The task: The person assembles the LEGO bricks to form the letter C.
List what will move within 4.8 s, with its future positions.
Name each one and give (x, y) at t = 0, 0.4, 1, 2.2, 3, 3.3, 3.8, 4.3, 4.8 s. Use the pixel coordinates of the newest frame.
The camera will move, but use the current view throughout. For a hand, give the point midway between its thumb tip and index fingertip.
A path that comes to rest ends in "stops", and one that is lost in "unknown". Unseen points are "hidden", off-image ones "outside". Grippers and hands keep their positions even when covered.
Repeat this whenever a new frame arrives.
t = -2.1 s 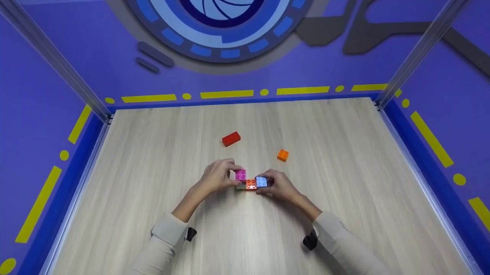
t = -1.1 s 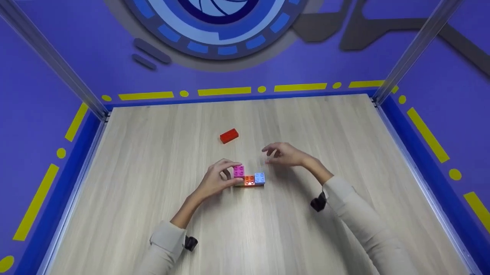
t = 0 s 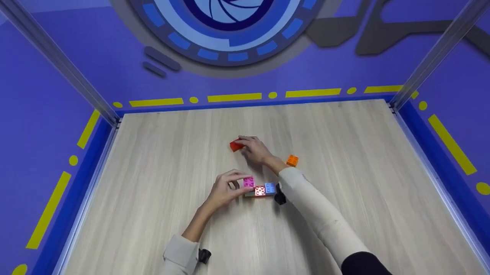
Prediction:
long red LEGO brick: (237, 145) (241, 148) (256, 167) (267, 173) (260, 182) stops
right hand: (242, 148) (245, 151) (258, 170) (268, 176) (261, 183) (260, 184) (258, 185) (286, 155) (292, 166)

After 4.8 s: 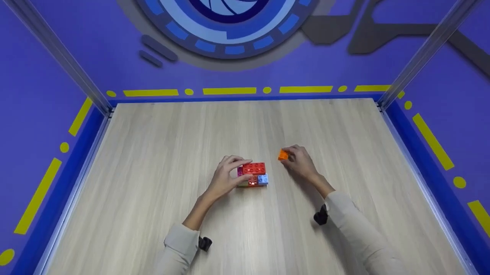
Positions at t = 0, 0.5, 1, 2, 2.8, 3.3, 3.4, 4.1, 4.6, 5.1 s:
small orange LEGO brick: (283, 155) (283, 166) (270, 171) (267, 172) (267, 171) (266, 171) (266, 171) (269, 169) (269, 169) (265, 169)
left hand: (254, 172) (256, 171) (258, 171) (258, 171) (258, 172) (258, 171) (258, 171) (254, 172) (246, 174) (244, 171)
right hand: (285, 158) (285, 169) (272, 174) (270, 176) (269, 174) (269, 174) (269, 174) (271, 172) (272, 172) (267, 183)

